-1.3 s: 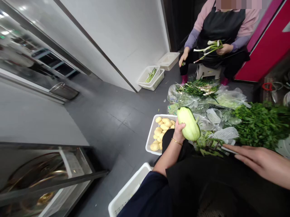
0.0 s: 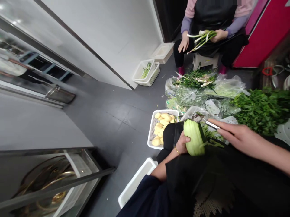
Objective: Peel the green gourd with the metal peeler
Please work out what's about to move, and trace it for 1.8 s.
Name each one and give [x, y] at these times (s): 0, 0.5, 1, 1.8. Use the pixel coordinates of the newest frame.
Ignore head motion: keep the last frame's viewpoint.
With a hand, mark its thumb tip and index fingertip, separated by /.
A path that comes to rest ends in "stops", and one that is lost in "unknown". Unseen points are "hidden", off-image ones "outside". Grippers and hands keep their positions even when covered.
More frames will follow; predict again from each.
pale green gourd: [194, 137] [191, 126] [188, 114] [183, 106]
metal peeler: [206, 122] [217, 141] [214, 134] [208, 124]
left hand: [190, 139]/[195, 127] [185, 123]/[192, 118] [181, 111]/[186, 106] [175, 103]/[180, 98]
right hand: [230, 138]/[217, 125] [233, 148]/[218, 134] [227, 137]/[215, 126] [217, 133]/[209, 120]

